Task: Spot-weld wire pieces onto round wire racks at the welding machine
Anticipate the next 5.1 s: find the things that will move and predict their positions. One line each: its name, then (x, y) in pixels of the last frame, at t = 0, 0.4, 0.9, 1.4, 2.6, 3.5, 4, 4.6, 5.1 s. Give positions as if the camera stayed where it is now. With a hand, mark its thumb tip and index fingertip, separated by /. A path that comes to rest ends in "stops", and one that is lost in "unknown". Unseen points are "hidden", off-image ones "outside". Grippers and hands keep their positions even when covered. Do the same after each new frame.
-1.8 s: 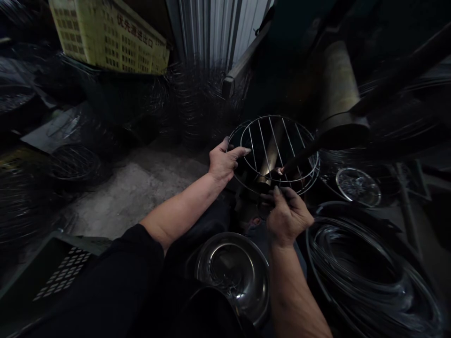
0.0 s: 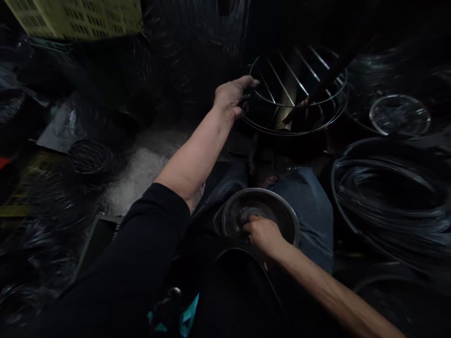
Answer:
round wire rack: (293, 91) (296, 102) (289, 98) (294, 97) (296, 83) (301, 81) (302, 86) (304, 90) (300, 93)
short wire piece: hidden hidden (326, 192) (315, 175) hidden (296, 115) (296, 114) (296, 121) hidden
left hand: (255, 73)/(244, 76) (261, 97)/(247, 88) (258, 95)/(242, 89) (262, 96)/(245, 85) (266, 84)/(247, 74) (265, 82)/(252, 80) (263, 84)/(247, 79) (264, 85)/(249, 80) (266, 62)/(261, 60)
right hand: (254, 233)/(247, 234) (269, 219)/(259, 219) (325, 191)/(316, 190) (317, 179)/(303, 177) unknown

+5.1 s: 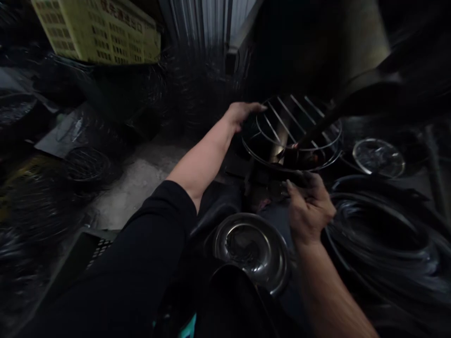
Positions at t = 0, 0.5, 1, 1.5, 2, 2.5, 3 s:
round wire rack: (293, 134) (289, 139) (284, 144) (287, 145) (275, 143) (281, 136) (283, 134)
short wire piece: hidden hidden (258, 263) (286, 188) (278, 168) (284, 170) (287, 159)
right hand: (290, 183)/(295, 176) (250, 260)/(243, 263) (268, 262)/(257, 260) (289, 194)/(290, 190) (280, 169)/(280, 169) (284, 173)/(286, 173) (287, 162)/(290, 164)

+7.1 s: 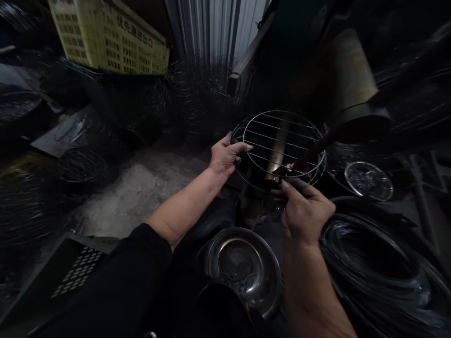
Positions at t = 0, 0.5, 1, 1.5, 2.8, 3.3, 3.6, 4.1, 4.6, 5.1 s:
round wire rack: (279, 150) (286, 153) (284, 149) (282, 151) hidden (277, 161) (281, 163) (278, 156) (281, 154) (283, 150)
short wire piece: hidden hidden hidden hidden hidden hidden (280, 202) (272, 186) (281, 180) (283, 176)
right hand: (283, 180)/(287, 180) (286, 183)/(289, 184) (287, 176)/(291, 177) (282, 179)/(285, 179) (240, 278)/(232, 277) (252, 276)/(240, 272) (280, 211)/(276, 203) (272, 189)/(275, 189) (282, 183)/(285, 186) (283, 179)/(285, 181)

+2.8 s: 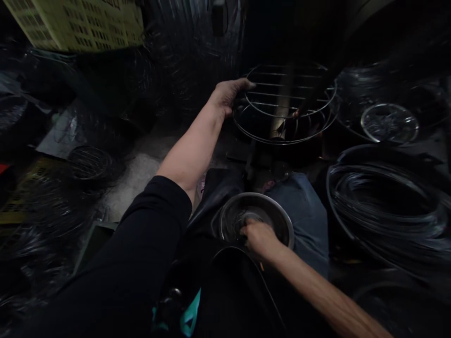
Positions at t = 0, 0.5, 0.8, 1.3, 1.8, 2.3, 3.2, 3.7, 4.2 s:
round wire rack: hidden (278, 112) (284, 113) (279, 105) (282, 104) (285, 100) (283, 99) (281, 103) (280, 107)
short wire piece: hidden hidden (285, 156) (275, 141) (284, 132) (286, 128) (286, 126) hidden hidden
right hand: (253, 236)/(245, 236) (264, 232)/(253, 231) (286, 164)/(281, 159) (275, 144)/(278, 144) (286, 134)/(289, 138) (287, 130)/(289, 134) (290, 126)/(287, 131) (257, 222)/(251, 222) (257, 236)/(251, 242)

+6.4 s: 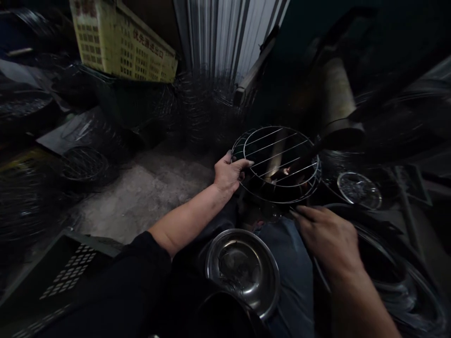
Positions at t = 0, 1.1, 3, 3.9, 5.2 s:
round wire rack: (276, 163) (280, 154) (291, 163) (280, 191) (276, 183)
short wire piece: (291, 208) (282, 175) hidden hidden hidden
left hand: (257, 159)/(241, 150) (255, 150)/(242, 140) (282, 167)/(276, 148) (275, 199)/(259, 194) (276, 190)/(267, 189)
right hand: (299, 213)/(292, 211) (282, 175)/(285, 177) (282, 208)/(283, 204) (311, 218)/(307, 214) (307, 192)/(310, 188)

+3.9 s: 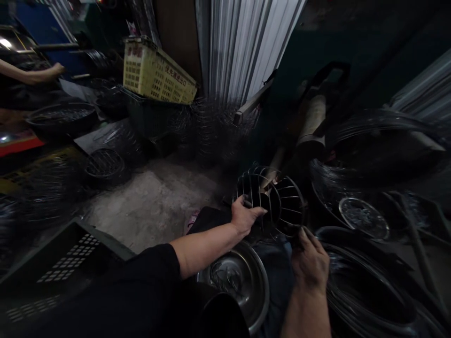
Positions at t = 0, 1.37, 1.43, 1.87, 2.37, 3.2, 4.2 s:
round wire rack: (271, 201) (268, 193) (268, 194) (269, 200) (268, 200) (270, 198) (265, 194)
left hand: (266, 207)/(252, 201) (268, 200)/(260, 199) (268, 200)/(260, 199) (267, 204)/(263, 204) (262, 202)/(262, 205) (256, 196)/(257, 206) (261, 199)/(254, 182)
right hand: (299, 229)/(297, 227) (293, 202)/(298, 200) (293, 201)/(298, 200) (291, 198)/(297, 198) (291, 197)/(295, 196) (287, 195)/(292, 193) (287, 204)/(296, 204)

